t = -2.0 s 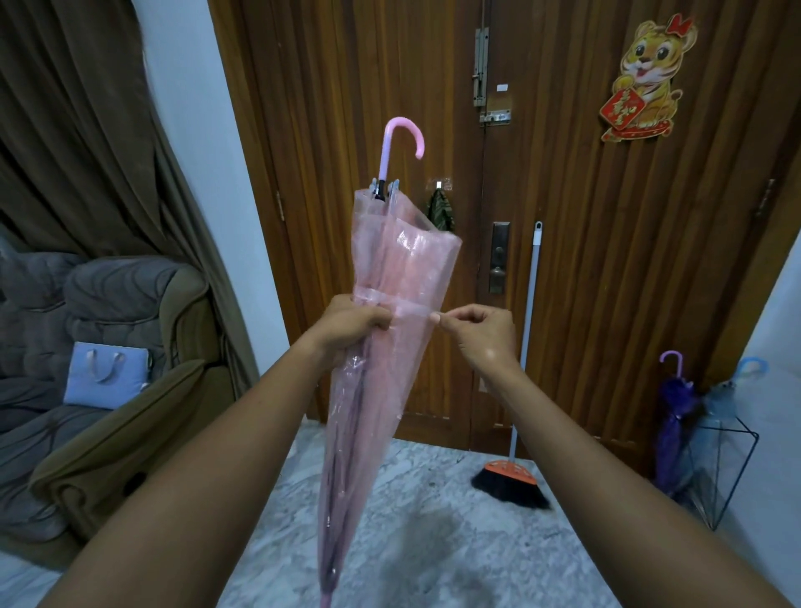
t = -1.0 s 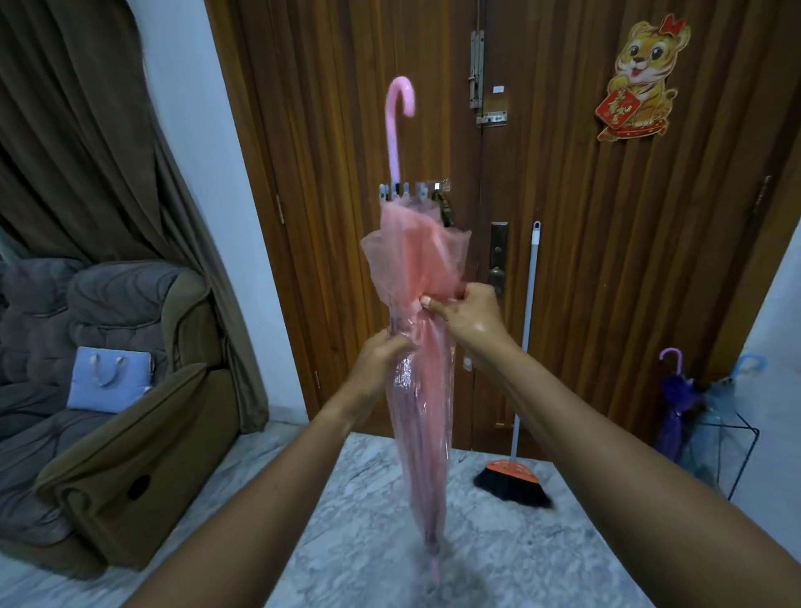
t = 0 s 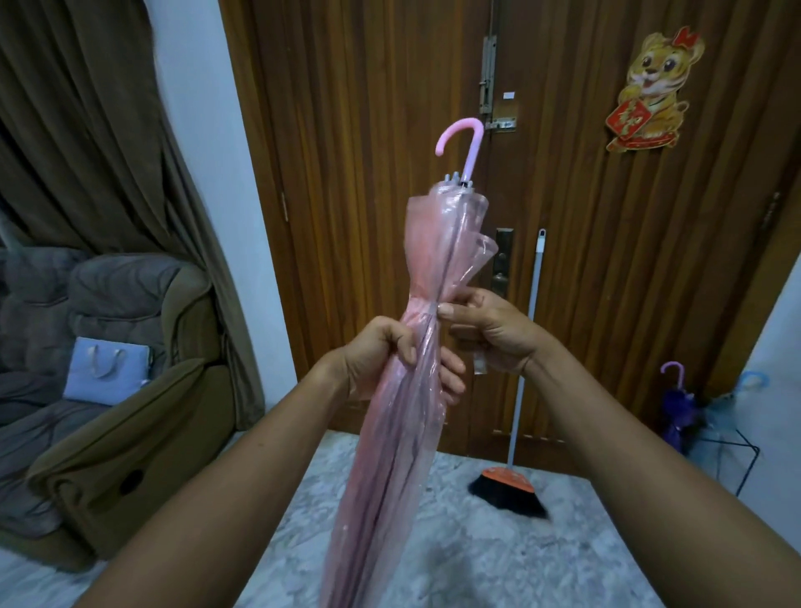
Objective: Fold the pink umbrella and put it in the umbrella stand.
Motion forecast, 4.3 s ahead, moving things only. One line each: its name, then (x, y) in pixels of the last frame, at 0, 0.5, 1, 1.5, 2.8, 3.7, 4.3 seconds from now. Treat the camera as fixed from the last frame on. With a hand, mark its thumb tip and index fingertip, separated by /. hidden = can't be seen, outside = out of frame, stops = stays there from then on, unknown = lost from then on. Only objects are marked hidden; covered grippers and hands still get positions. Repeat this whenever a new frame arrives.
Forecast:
pink translucent umbrella: (413, 370) (404, 358) (424, 359) (398, 361) (413, 352) (455, 347) (532, 330)
left hand: (418, 362)/(458, 372) (425, 346)/(433, 340) (438, 366)/(460, 362) (427, 357)/(441, 337) (425, 302)/(451, 332) (459, 285)/(484, 346) (540, 289)/(559, 310)
right hand: (434, 310)/(420, 301) (429, 307)/(450, 323) (439, 313)/(435, 302) (434, 318)/(434, 324) (443, 302)/(440, 304) (481, 306)/(474, 311) (554, 292)/(542, 283)

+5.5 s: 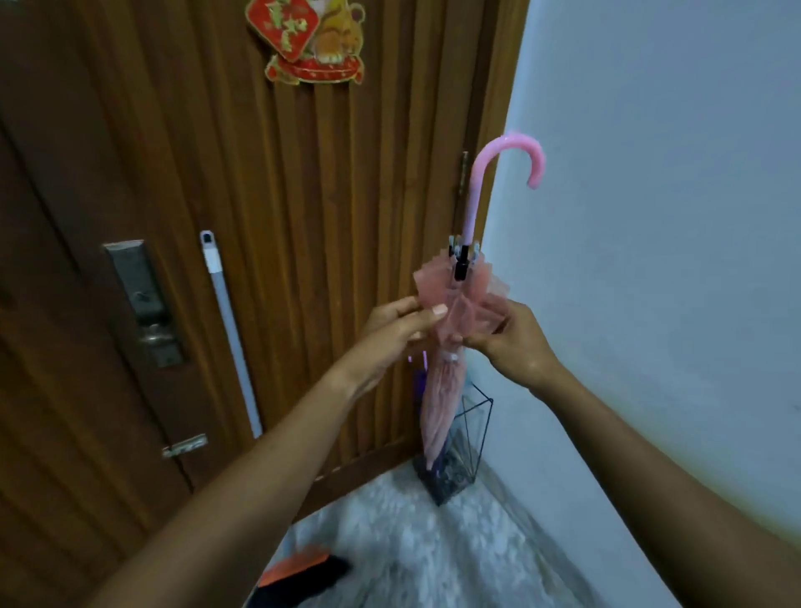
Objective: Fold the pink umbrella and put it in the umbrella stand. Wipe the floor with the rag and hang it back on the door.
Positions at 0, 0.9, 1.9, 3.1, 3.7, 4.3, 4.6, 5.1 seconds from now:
pink translucent umbrella: (451, 351) (457, 426) (448, 463) stops
green striped rag: outside outside outside outside outside outside outside (108, 340)
left hand: (442, 311)/(447, 310) (465, 364)/(464, 359) (405, 386)/(400, 385) outside outside outside outside (1, 275)/outside
right hand: (449, 337)/(454, 309) (472, 366)/(474, 367) (424, 391)/(434, 385) (41, 289)/(39, 281) outside outside outside (0, 244)/(45, 252)

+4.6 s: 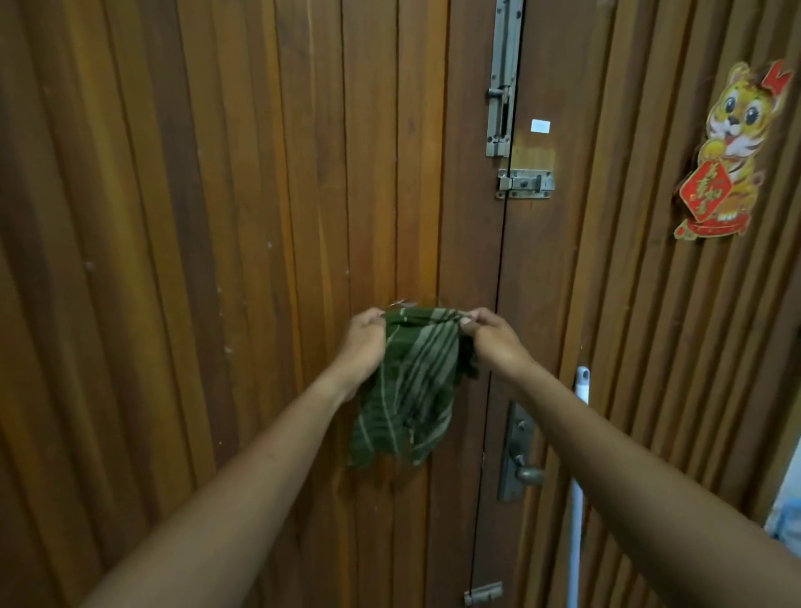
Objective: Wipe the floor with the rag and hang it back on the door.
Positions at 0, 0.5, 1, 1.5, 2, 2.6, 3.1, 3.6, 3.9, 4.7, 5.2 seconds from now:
green striped rag: (411, 382) (625, 493) outside outside outside outside outside outside outside outside outside
left hand: (381, 319)/(400, 331) (601, 428)/(590, 439) outside outside outside outside outside outside outside outside outside
right hand: (464, 320)/(460, 331) (634, 405)/(648, 411) outside outside outside outside outside outside outside outside outside

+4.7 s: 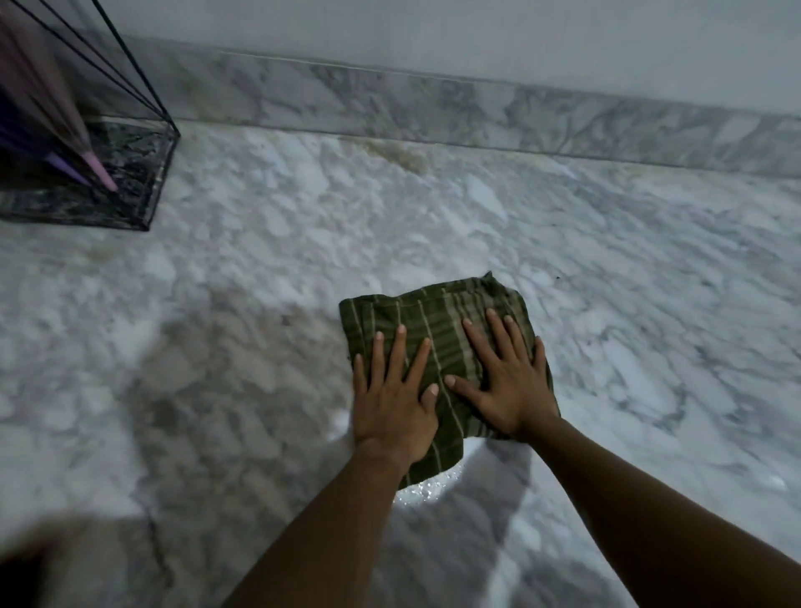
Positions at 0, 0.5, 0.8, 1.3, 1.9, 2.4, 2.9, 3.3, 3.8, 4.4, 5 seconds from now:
green striped rag: (444, 364) (476, 265) (490, 206) (637, 207) (778, 308) (680, 381) (408, 369) (203, 416) (364, 499) (553, 504) outside
left hand: (433, 379)/(425, 332) (472, 273)/(453, 242) (488, 209)/(466, 184) (637, 207)/(620, 181) (770, 319)/(761, 285) (667, 389)/(657, 345) (395, 395)/(359, 348) (196, 442)/(150, 417) (394, 559)/(333, 494) (535, 579)/(525, 473) outside
right hand: (451, 372)/(470, 317) (486, 263)/(484, 220) (506, 200)/(499, 164) (656, 201)/(654, 171) (783, 306)/(797, 278) (698, 391)/(709, 342) (434, 421)/(406, 350) (230, 459)/(199, 389) (419, 538)/(348, 479) (568, 600)/(550, 478) outside

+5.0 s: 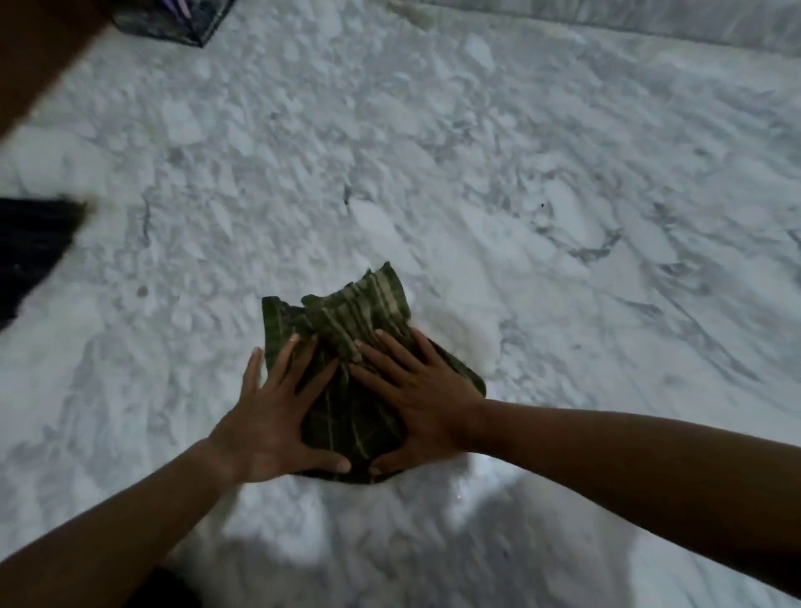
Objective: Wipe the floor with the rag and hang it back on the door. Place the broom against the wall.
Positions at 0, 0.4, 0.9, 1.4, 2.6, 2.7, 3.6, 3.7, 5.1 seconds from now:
green striped rag: (354, 374) (573, 343) outside outside hidden hidden hidden hidden hidden
left hand: (351, 467)/(337, 355) (599, 430)/(573, 324) outside (789, 521)/outside unknown
right hand: (372, 462)/(353, 360) (598, 415)/(584, 327) outside outside unknown

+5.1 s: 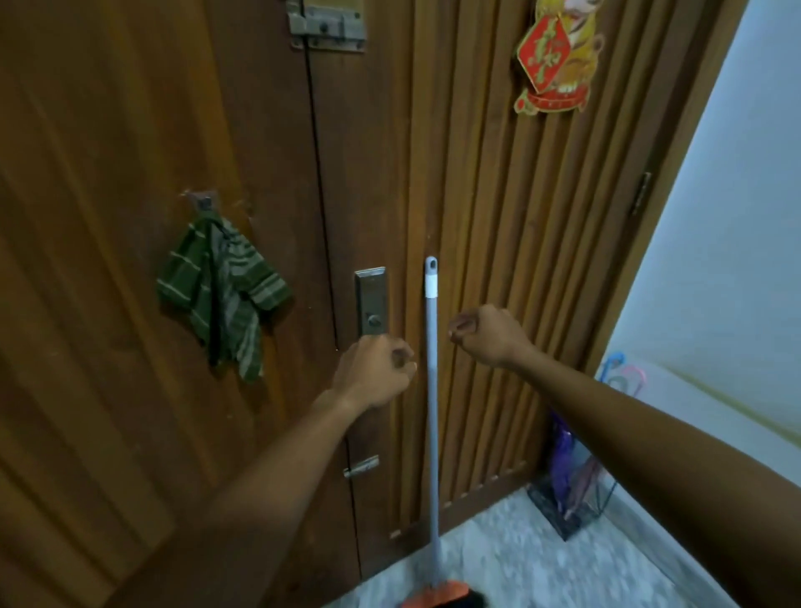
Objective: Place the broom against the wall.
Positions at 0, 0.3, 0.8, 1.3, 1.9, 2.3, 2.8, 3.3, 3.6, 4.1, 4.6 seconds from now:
broom with gray handle and orange head: (433, 445) (433, 445) (434, 427) (447, 440) (537, 467) (744, 525) outside outside outside outside outside
left hand: (417, 364)/(414, 356) (456, 363)/(440, 352) (443, 365)/(436, 369) (458, 383)/(457, 389) (571, 427)/(570, 431) outside outside outside outside outside outside
right hand: (448, 332)/(448, 332) (449, 332)/(450, 337) (438, 335)/(445, 341) (455, 352)/(468, 358) (586, 396)/(586, 393) outside outside outside outside outside outside

